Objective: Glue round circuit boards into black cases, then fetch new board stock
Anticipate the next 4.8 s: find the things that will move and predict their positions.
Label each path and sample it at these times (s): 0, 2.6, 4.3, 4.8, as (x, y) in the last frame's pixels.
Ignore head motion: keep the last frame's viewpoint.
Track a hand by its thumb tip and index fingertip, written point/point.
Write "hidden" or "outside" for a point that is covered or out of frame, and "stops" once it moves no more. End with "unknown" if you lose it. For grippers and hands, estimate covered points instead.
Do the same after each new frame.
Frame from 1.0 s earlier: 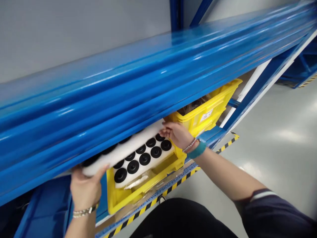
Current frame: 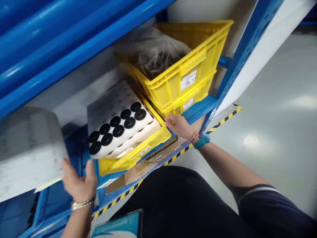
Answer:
printed paper sheets: (31, 152) (124, 60) hidden (163, 129)
left hand: (94, 161)/(62, 159) (153, 74)/(128, 66) unknown
right hand: (167, 121)/(165, 123) (215, 116)/(211, 118) (210, 33)/(209, 44) (205, 45)/(212, 47)

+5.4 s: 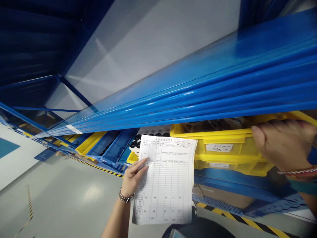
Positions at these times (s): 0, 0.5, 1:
right hand: (247, 131)/(263, 138) (248, 130)/(261, 136) (253, 127)/(260, 134)

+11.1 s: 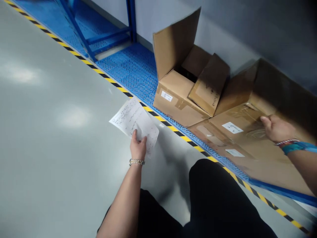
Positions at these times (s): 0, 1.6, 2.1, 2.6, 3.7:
printed paper sheets: (135, 124) (92, 151) (101, 119) (99, 97) (123, 77)
open cardboard box: (188, 83) (188, 83) (188, 87) (187, 91) (187, 84)
left hand: (146, 136)/(136, 130) (96, 172)/(90, 162) (112, 126)/(101, 125) (109, 105)/(98, 102) (129, 88)/(124, 83)

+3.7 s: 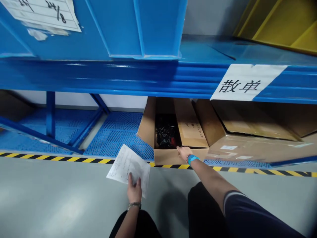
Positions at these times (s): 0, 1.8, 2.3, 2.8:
printed paper sheets: (129, 169) (139, 135) stops
clear bag of black parts: (166, 139) hidden (189, 144) (168, 153)
left hand: (139, 177)/(131, 173) (155, 145)/(146, 137) stops

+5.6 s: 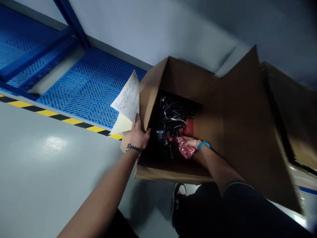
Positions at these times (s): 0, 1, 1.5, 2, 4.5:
printed paper sheets: (127, 102) (169, 111) (157, 108) (134, 114) hidden
open cardboard box: (193, 126) (194, 137) stops
pink bubble-wrapped board pack: (186, 147) (190, 190) (128, 155) (123, 155) hidden
pink bubble-wrapped board pack: (173, 137) hidden hidden (180, 139) hidden
left hand: (150, 129)/(137, 114) (168, 146)/(165, 137) (109, 148)/(115, 133) (108, 145)/(116, 136) unknown
right hand: (180, 143)/(178, 138) (183, 156)/(168, 134) unknown

